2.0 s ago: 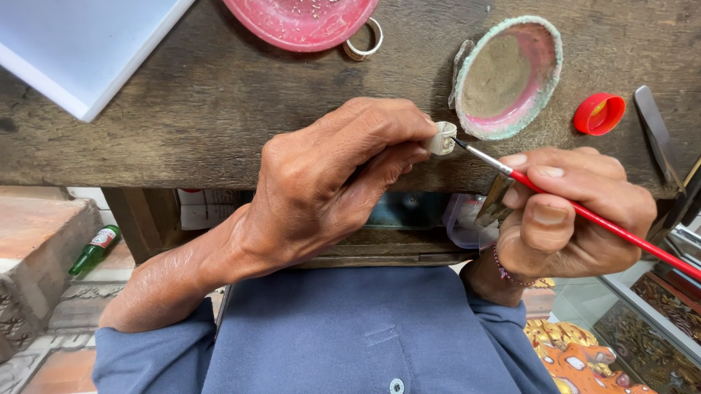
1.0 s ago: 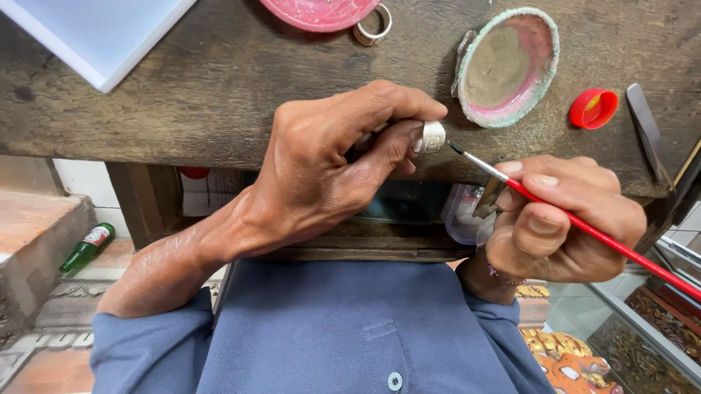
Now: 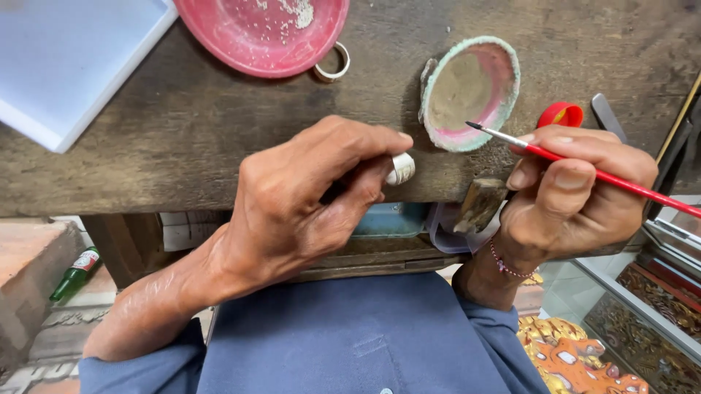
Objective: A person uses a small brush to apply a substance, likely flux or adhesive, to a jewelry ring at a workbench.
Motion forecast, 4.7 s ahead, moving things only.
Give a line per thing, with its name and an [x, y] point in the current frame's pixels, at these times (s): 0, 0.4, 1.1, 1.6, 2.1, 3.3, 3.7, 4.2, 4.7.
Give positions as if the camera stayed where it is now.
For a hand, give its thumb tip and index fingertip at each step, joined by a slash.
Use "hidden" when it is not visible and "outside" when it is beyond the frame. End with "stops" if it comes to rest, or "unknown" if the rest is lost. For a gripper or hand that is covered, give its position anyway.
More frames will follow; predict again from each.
engraved silver signet ring: [402, 169] [405, 166] [403, 147] [401, 148] [401, 155] stops
small red-handled paintbrush: [609, 178] [587, 152] [581, 147] [597, 147] [565, 218] [557, 229] stops
left hand: [383, 155]/[400, 147] [390, 161]/[400, 145] [390, 160]/[394, 146] [389, 159]/[393, 141] [386, 157]/[389, 147] [391, 163]/[390, 156] stops
right hand: [579, 162]/[557, 145] [554, 130]/[541, 123] [549, 123]/[539, 117] [582, 132]/[556, 128] [538, 208]/[528, 176] [518, 212]/[516, 184] stops

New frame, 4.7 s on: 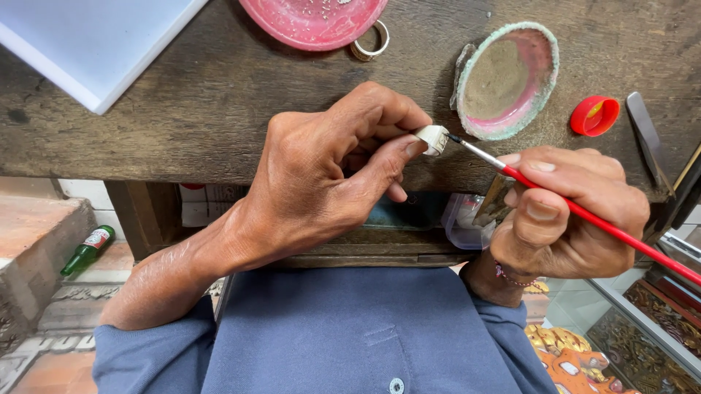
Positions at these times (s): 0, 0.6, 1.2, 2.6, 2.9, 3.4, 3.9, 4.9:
small red-handled paintbrush: [585, 214] [587, 217] [588, 218] [607, 175] [604, 168] [599, 165] [633, 171] [588, 237]
left hand: [421, 144]/[422, 137] [421, 144]/[425, 136] [423, 145]/[424, 136] [422, 138]/[426, 126] [420, 136]/[427, 124] [418, 136]/[427, 123] [420, 136]/[424, 127] [425, 142]/[423, 142]
right hand: [549, 195]/[544, 172] [552, 195]/[547, 171] [552, 198]/[547, 174] [566, 137]/[565, 132] [564, 132]/[562, 126] [559, 131]/[558, 125] [613, 157]/[589, 147] [545, 199]/[548, 190]

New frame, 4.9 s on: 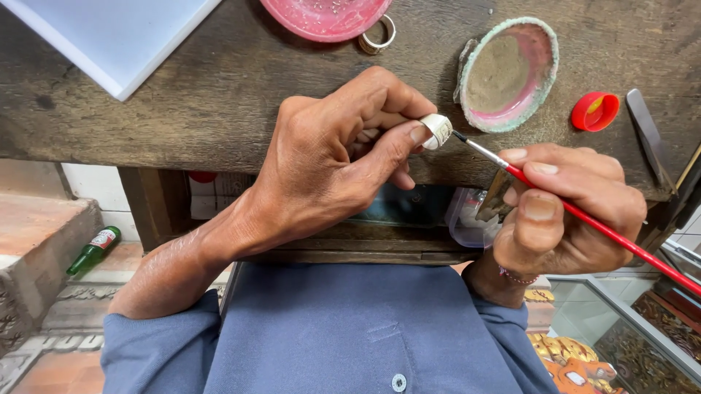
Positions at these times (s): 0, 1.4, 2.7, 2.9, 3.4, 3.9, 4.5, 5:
small red-handled paintbrush: [586, 219] [584, 214] [582, 213] [581, 213] [582, 212] [580, 210] [631, 156] [610, 146]
left hand: [428, 128]/[425, 128] [428, 129]/[426, 125] [429, 127]/[429, 123] [429, 128]/[428, 122] [430, 127]/[428, 121] [430, 127]/[430, 119] [425, 122]/[431, 107] [417, 122]/[430, 104]
right hand: [543, 182]/[547, 176] [541, 181]/[545, 172] [545, 180]/[547, 174] [541, 181]/[544, 172] [544, 181]/[544, 174] [543, 179]/[544, 172] [589, 124]/[574, 116] [570, 121]/[560, 109]

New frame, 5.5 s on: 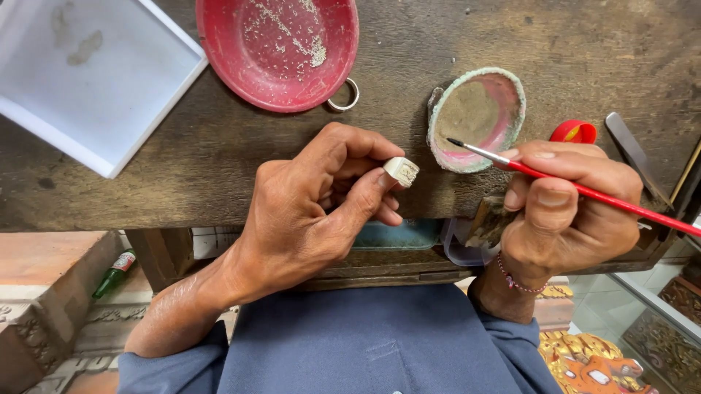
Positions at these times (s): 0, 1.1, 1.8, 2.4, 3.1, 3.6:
small red-handled paintbrush: [588, 193] [559, 253] [557, 252] [556, 253] [557, 249] [592, 255]
right hand: [556, 177]/[542, 161] [511, 226]/[506, 204] [509, 227]/[503, 203] [511, 229]/[505, 206] [516, 225]/[507, 202] [539, 213]/[525, 201]

